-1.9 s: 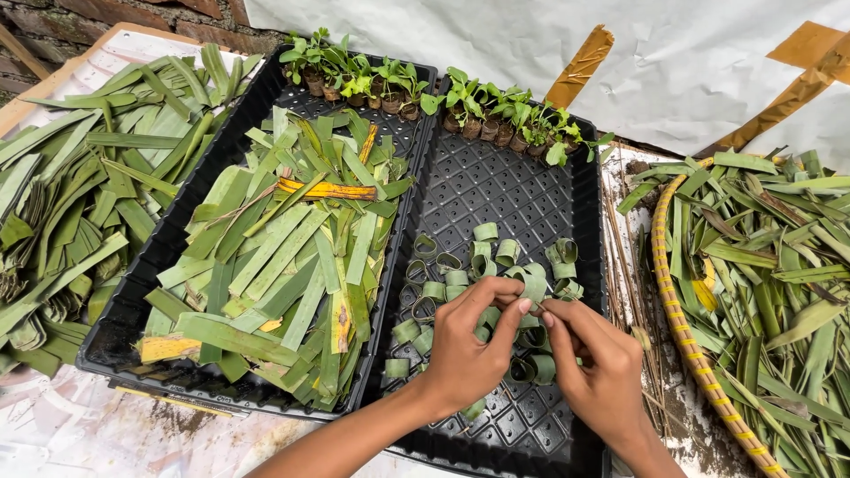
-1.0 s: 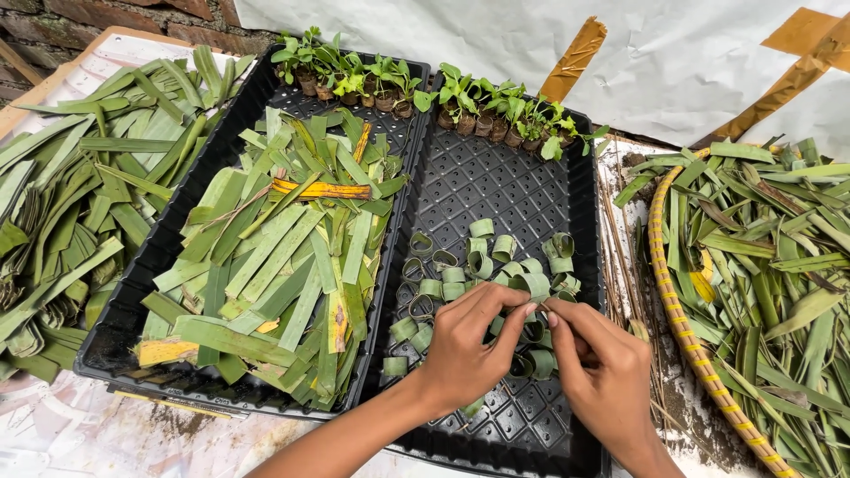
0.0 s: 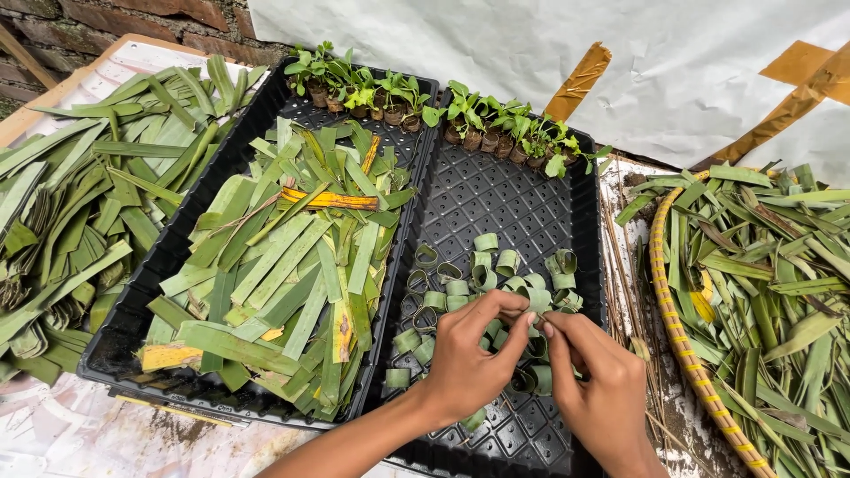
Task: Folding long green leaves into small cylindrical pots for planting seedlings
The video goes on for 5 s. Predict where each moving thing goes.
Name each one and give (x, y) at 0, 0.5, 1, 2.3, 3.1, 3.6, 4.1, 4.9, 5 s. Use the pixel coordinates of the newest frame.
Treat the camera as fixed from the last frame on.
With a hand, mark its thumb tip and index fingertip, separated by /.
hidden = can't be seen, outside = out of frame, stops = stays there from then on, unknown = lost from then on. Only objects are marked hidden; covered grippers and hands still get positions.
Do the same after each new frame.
rolled green leaf ring: (538, 300) (539, 307) (530, 307) (524, 308) (536, 308) (536, 309) (515, 292) (546, 321) (547, 324)
thin wooden stick: (667, 432) (673, 412) (678, 392) (662, 395) hidden hidden (694, 378) (682, 335) (682, 336)
left hand: (530, 317)/(528, 316) (530, 328)/(538, 331) (519, 304)/(529, 306) (518, 298)/(524, 310) (525, 315)/(533, 309) (534, 328)/(529, 340) (507, 294)/(511, 286) (539, 325)/(542, 300) (538, 330)/(544, 303)
right hand: (551, 329)/(540, 329) (550, 333)/(540, 338) (550, 325)/(547, 328) (546, 326)/(537, 323) (542, 326)/(537, 329) (544, 323)/(545, 337) (574, 327)/(570, 337) (536, 362)/(547, 302) (538, 353)/(547, 307)

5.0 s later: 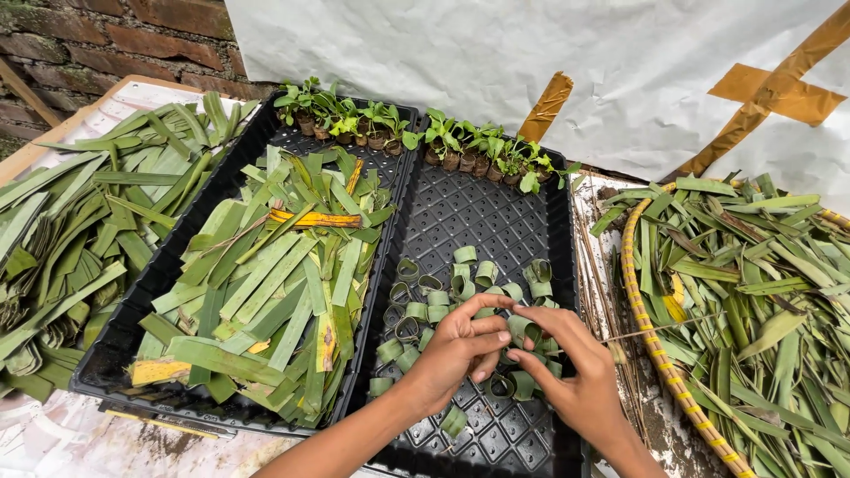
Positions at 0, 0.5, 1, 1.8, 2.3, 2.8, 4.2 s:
rolled green leaf ring: (519, 328) (506, 332) (476, 313) hidden hidden hidden hidden
thin wooden stick: (640, 332) (632, 333) (621, 334) (575, 339) (564, 341) stops
left hand: (511, 334)/(517, 309) (503, 321)/(509, 301) (479, 313)/(484, 297) (384, 313)/(397, 313) (304, 334)/(303, 313) (315, 303)/(333, 279) (312, 331)/(308, 310)
right hand: (511, 355)/(517, 311) (499, 355)/(508, 323) (495, 335)/(487, 306) (426, 309)/(406, 299) (329, 314)/(320, 302) (350, 310)/(348, 305) (335, 303)/(337, 302)

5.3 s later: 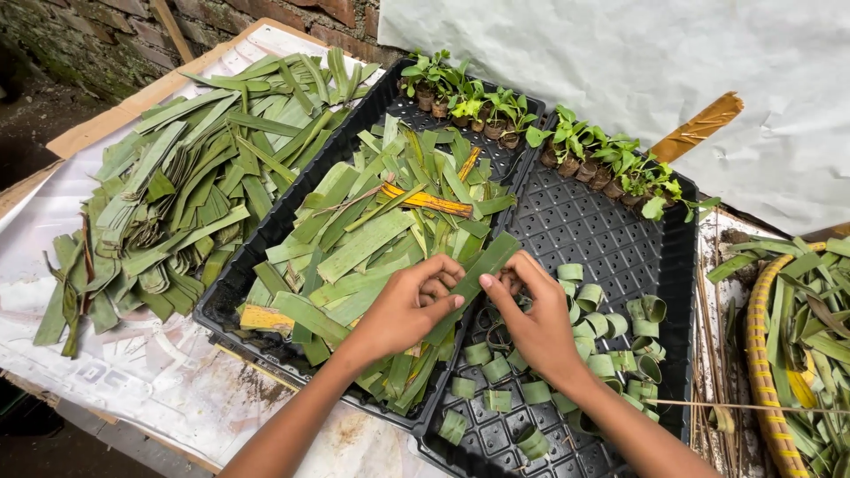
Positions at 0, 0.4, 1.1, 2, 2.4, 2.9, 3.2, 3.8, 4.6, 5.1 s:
thin wooden stick: (704, 405) (715, 410) (713, 408) (670, 405) (676, 410) (690, 409) (688, 407) (703, 410) outside outside
green leaf strip: (486, 264) (500, 299) (485, 267) (452, 267) stops
narrow green leaf strip: hidden (524, 274) (372, 221) (381, 232) hidden hidden hidden hidden hidden hidden
broad green leaf strip: hidden hidden hidden hidden (409, 273) (447, 268) (445, 269) (463, 283) (655, 357) (642, 351)
dark green leaf strip: hidden hidden hidden hidden hidden hidden (455, 246) (444, 276) (444, 302) (444, 302)
left hand: (456, 301)/(462, 282) (493, 316)/(498, 306) (377, 251)/(383, 246) (340, 275)/(356, 267) (387, 275)/(400, 251) (428, 295)/(436, 287) (424, 292)/(438, 279) (408, 277)/(415, 261) (651, 355)/(645, 358) (638, 343)/(644, 332)
right hand: (486, 278)/(491, 286) (522, 287)/(525, 299) (505, 300)/(508, 289) (385, 313)/(375, 291) (419, 264)/(398, 266) (455, 246)/(446, 234) (472, 248)/(453, 249) (503, 249)/(504, 261) (707, 362)/(699, 351) (694, 352)/(696, 325)

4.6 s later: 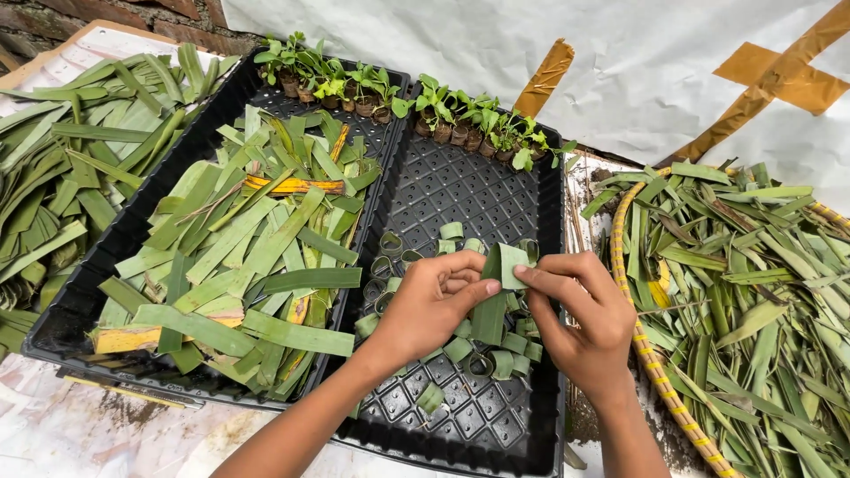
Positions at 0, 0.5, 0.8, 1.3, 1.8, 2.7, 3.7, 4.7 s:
thin wooden stick: (660, 312) (641, 302) (621, 304) (608, 310) (622, 306) (616, 309) (643, 334) (609, 360)
broad green leaf strip: (497, 285) (483, 283) (482, 271) (470, 269) (500, 260) (492, 267) (483, 272) (478, 260)
left hand: (500, 286)/(495, 290) (483, 277)/(492, 267) (465, 263)/(490, 252) (462, 269)/(485, 246) (476, 272)/(483, 257) (484, 277)/(489, 272) (477, 277)/(479, 276) (468, 276)/(472, 272)
right hand: (532, 279)/(522, 270) (517, 272)/(516, 247) (493, 281)/(487, 262) (478, 306)/(491, 280) (515, 270)/(513, 273) (500, 276)/(499, 283) (547, 320)/(537, 307) (493, 285)/(484, 283)

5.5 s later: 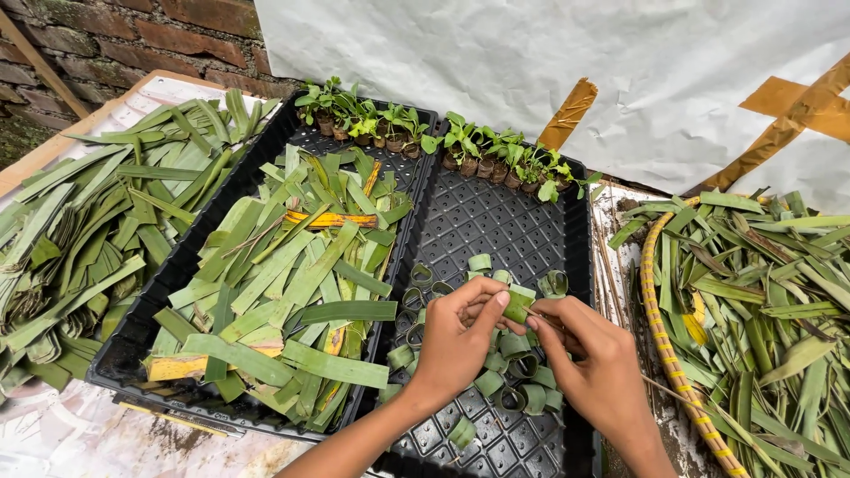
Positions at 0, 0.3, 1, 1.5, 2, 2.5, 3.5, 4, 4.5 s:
thin wooden stick: (660, 386) (656, 383) (639, 393) (642, 388) (646, 382) (609, 354) (548, 306) hidden hidden
left hand: (508, 297)/(519, 308) (503, 292)/(505, 309) (495, 293)/(503, 311) (496, 306)/(510, 301) (507, 303)/(509, 301) (511, 312)/(506, 316) (512, 309)/(517, 316) (515, 313)/(515, 324) (471, 394)/(457, 360)
right hand: (533, 323)/(529, 316) (535, 321)/(528, 315) (524, 318)/(516, 316) (524, 318)/(519, 328) (524, 319)/(518, 320) (520, 322)/(516, 329) (539, 319)/(535, 310) (537, 317)/(546, 334) (562, 310)/(560, 323)

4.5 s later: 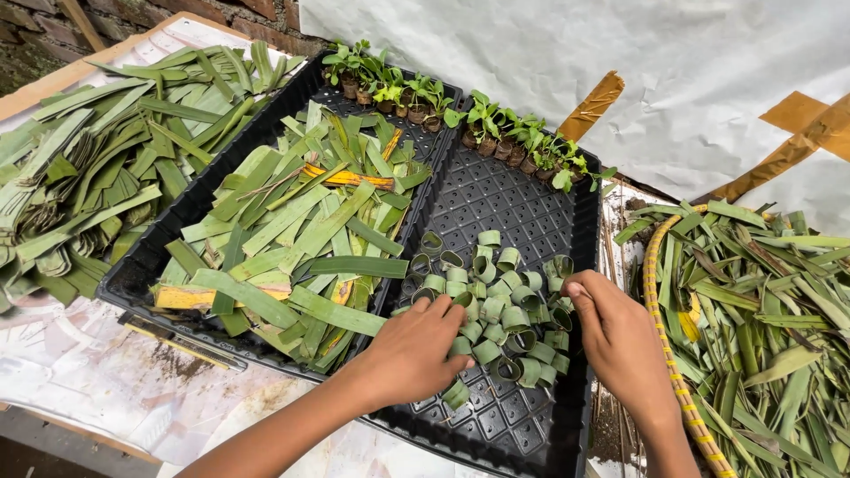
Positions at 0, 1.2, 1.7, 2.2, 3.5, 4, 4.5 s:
pale green leaf strip: (336, 312) (369, 294) (369, 316) (510, 343) (531, 391) (535, 346) (549, 358)
left hand: (472, 362)/(460, 329) (378, 277)/(361, 291) (385, 306)/(407, 298) (504, 347)/(519, 349) (518, 360)/(537, 348) (523, 346)/(539, 322) (521, 345)/(545, 316)
right hand: (573, 289)/(567, 302) (422, 348)/(432, 339) (396, 309)/(385, 272) (550, 306)/(558, 308) (530, 394)/(537, 376) (527, 376)/(544, 363) (544, 369)/(550, 370)

